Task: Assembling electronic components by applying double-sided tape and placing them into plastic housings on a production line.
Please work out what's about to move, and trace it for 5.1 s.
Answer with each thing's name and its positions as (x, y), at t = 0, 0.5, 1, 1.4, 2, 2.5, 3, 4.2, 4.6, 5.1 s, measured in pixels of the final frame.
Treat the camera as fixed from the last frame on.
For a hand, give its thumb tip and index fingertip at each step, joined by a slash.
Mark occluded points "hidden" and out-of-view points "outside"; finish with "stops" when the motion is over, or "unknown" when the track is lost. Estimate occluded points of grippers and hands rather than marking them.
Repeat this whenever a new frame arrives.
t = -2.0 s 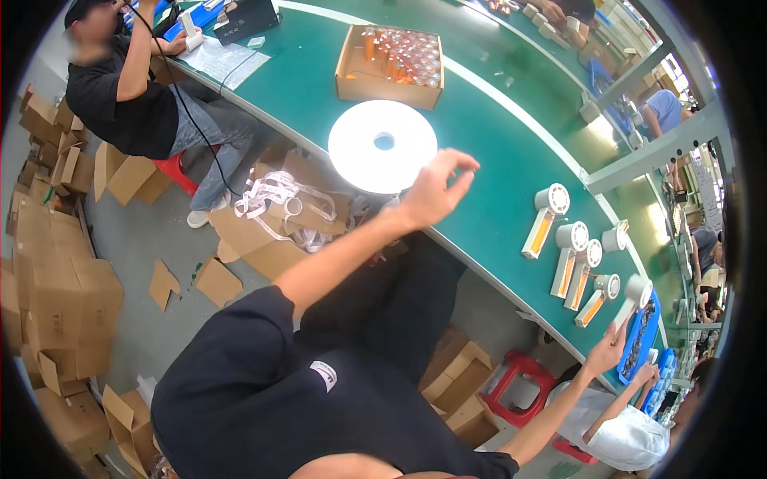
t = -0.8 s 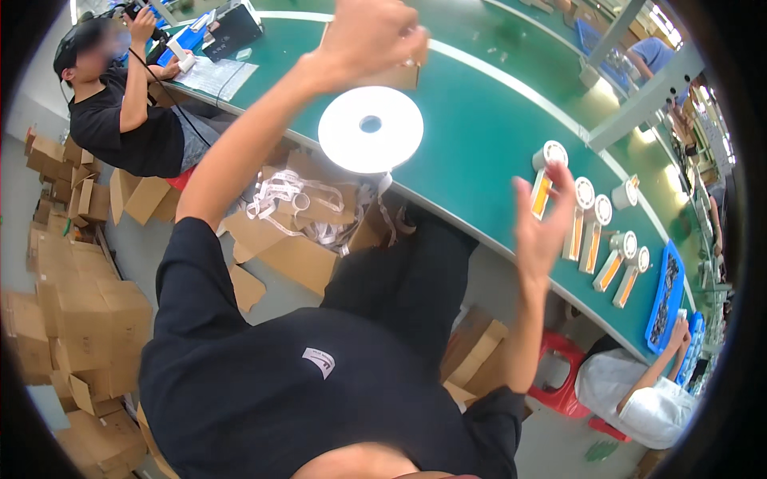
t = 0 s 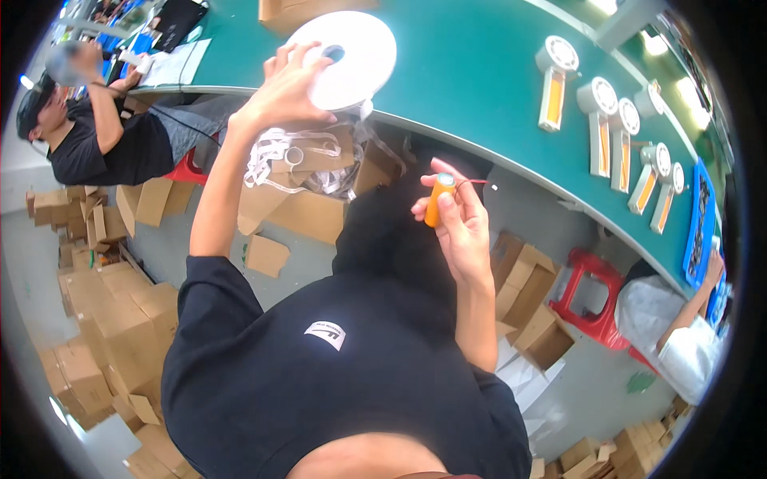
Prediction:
white double-sided tape roll: (339, 59) (376, 96) (355, 97) (354, 118) (412, 161) (410, 158) (408, 159) (392, 146) (409, 161) (404, 181)
orange battery with wire lead: (439, 201) (459, 189) (480, 219) (479, 237) (485, 221) (473, 220) (473, 206) (485, 217) (492, 233) (468, 256)
left hand: (325, 120)/(334, 60) (400, 176)/(367, 100) (378, 172)/(344, 101) (381, 190)/(345, 122) (414, 236)/(409, 165) (407, 235)/(409, 165) (441, 241)/(412, 165) (432, 218)/(393, 154) (431, 236)/(404, 164) (413, 259)/(394, 189)
right hand: (441, 192)/(434, 164) (454, 198)/(443, 167) (485, 211)/(468, 180) (479, 233)/(479, 205) (480, 220)/(492, 198) (463, 223)/(477, 201) (462, 204)/(477, 181) (465, 221)/(503, 207) (457, 216)/(473, 229) (441, 237)/(487, 222)

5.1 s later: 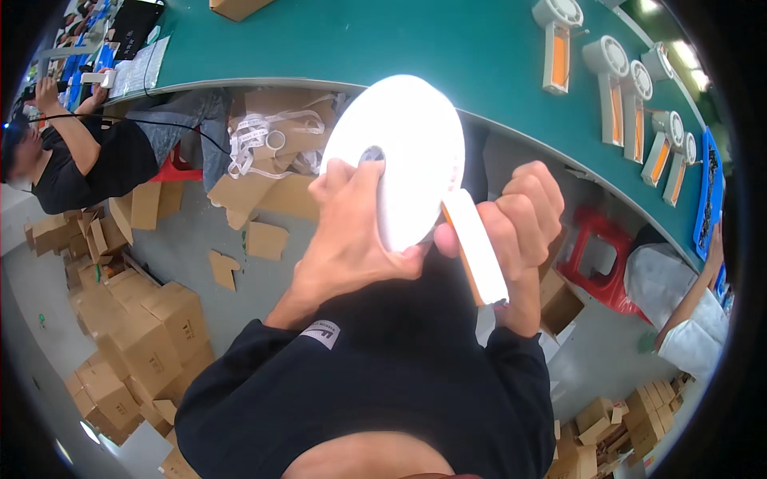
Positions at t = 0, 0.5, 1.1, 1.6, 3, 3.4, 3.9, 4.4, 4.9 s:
white double-sided tape roll: (393, 160) (261, 95) (299, 36) (296, 45) stops
white handheld fan housing: hidden hidden hidden hidden outside outside (454, 20) (465, 42) (461, 35)
orange battery with wire lead: (472, 251) (441, 144) (485, 125) outside outside outside (533, 39) (546, 72) (524, 83)
left hand: (411, 248)/(383, 170) (277, 168)/(257, 95) (309, 104)/(296, 37) outside outside outside (477, 107)/(462, 62) (479, 52)/(453, 2) (460, 25)/(468, 2)
right hand: (439, 231)/(493, 209) (405, 155)/(435, 133) (455, 140)/(483, 115) outside outside outside (554, 40)/(526, 13) (552, 75)/(553, 53) (518, 91)/(539, 50)

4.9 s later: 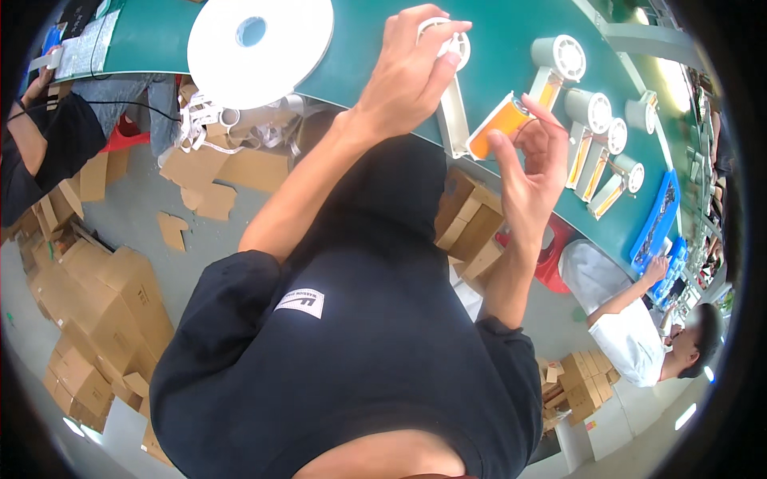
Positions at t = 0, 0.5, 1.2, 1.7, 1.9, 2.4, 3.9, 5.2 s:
white handheld fan housing: (452, 84) (443, 85) (443, 83) (441, 85) (439, 92) (437, 98) (441, 99) (441, 105)
orange battery with wire lead: (497, 128) (474, 126) (465, 127) (452, 126) (449, 134) (443, 131) (478, 147) (451, 142)
left hand: (451, 53)/(467, 28) (445, 49)/(463, 16) (448, 53)/(473, 23) (451, 58)/(473, 34) (451, 64)/(474, 40) (454, 63)/(481, 41) (456, 66)/(483, 52) (466, 78)/(496, 68)
right hand: (490, 136)/(525, 98) (466, 138)/(481, 98) (460, 136)/(474, 98) (453, 124)/(457, 85) (456, 132)/(447, 93) (452, 125)/(451, 101) (464, 156)/(499, 132) (446, 180)/(455, 95)

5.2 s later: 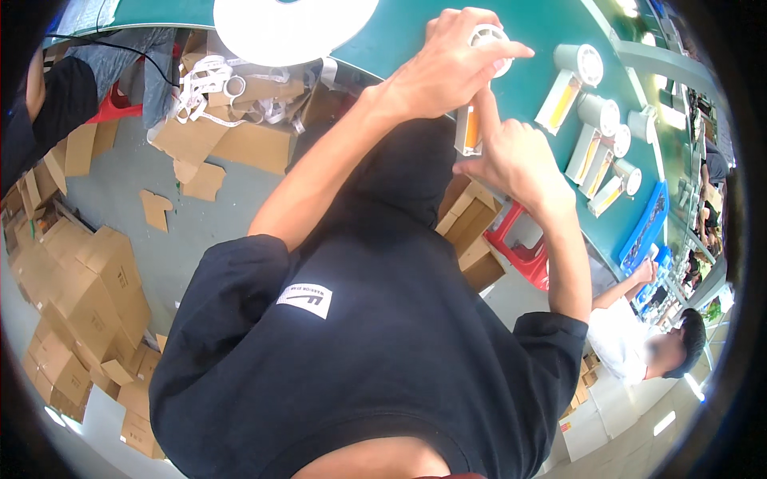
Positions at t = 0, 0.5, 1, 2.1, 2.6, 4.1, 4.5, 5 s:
white handheld fan housing: (477, 84) (467, 76) (456, 93) (593, 248) (628, 229) stops
orange battery with wire lead: (472, 125) (450, 116) (438, 144) hidden (617, 230) (625, 232) stops
left hand: (499, 64)/(528, 59) (483, 61)/(500, 21) (432, 120)/(444, 103) (532, 429)/(536, 405) outside (473, 170)/(472, 179) (477, 173)/(477, 182) (476, 188)/(484, 192)
right hand: (463, 162)/(480, 80) (450, 140)/(469, 83) (432, 162)/(475, 106) (544, 226)/(596, 237) (599, 209)/(631, 224) outside outside (543, 271)/(531, 271)

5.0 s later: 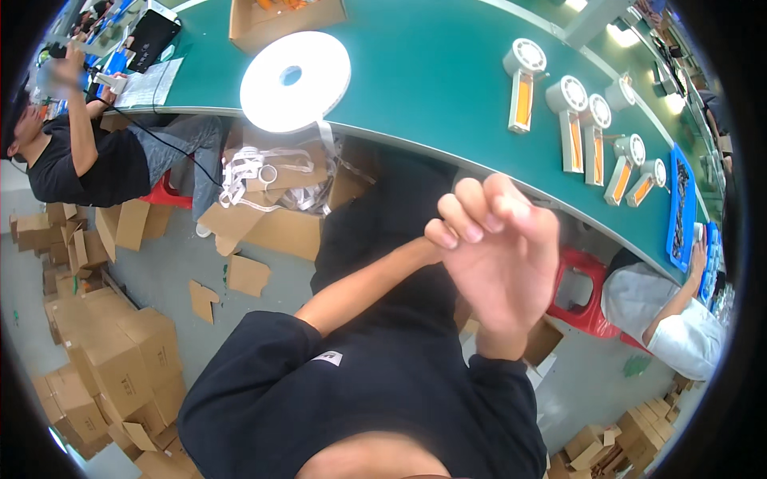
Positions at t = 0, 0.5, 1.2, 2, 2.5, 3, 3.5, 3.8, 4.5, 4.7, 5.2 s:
left hand: (494, 232)/(504, 235) (492, 241)/(504, 243) (500, 252)/(513, 252) (489, 248)/(503, 244) (489, 257)/(503, 251) (480, 257)/(494, 247) (476, 262)/(489, 251) (473, 262)/(485, 250) (304, 108)/(315, 120) (274, 38)/(268, 37) (289, 5)/(277, 10)
right hand: (518, 209)/(510, 221) (535, 220)/(489, 181) (577, 234)/(480, 149) (580, 235)/(531, 148) (585, 245)/(532, 157) unknown

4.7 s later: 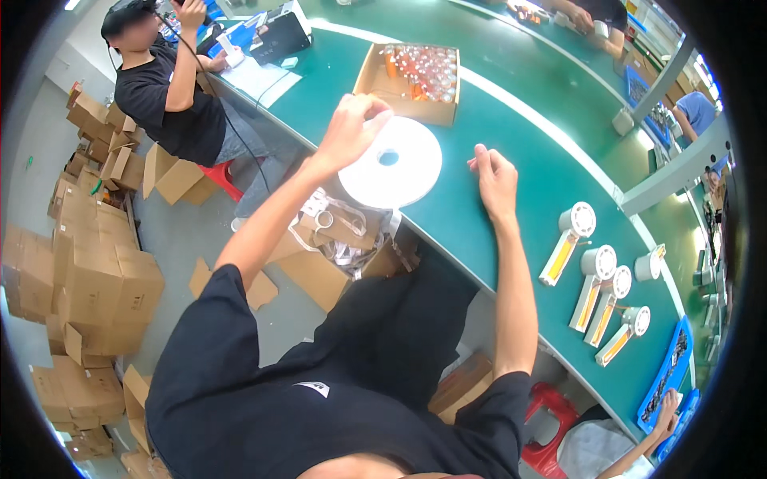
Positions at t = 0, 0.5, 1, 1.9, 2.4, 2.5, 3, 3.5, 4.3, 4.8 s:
white double-sided tape roll: (389, 160) (389, 160) (389, 160) (390, 152) (395, 158) (384, 157) (377, 159) (345, 171) (379, 222) (385, 226)
orange battery with wire lead: hidden hidden (452, 94) (541, 271) (565, 409) (497, 342) (417, 287) (383, 311) (434, 304) (433, 304)
left hand: (388, 115)/(383, 110) (410, 87)/(398, 85) (452, 54)/(425, 53) (378, 149)/(360, 124) (380, 154)/(353, 122) (369, 154)/(337, 123) (353, 147)/(334, 131) (325, 167)/(342, 170) (350, 233)/(351, 213) (355, 239)/(353, 215)
right hand: (476, 150)/(477, 167) (461, 157)/(466, 167) (444, 148)/(483, 126) (592, 442)/(588, 443) (556, 432)/(543, 428) (510, 339)/(498, 339) (378, 278)/(397, 289) (355, 304)/(367, 305) (433, 304)/(445, 290) (432, 299)/(446, 288)

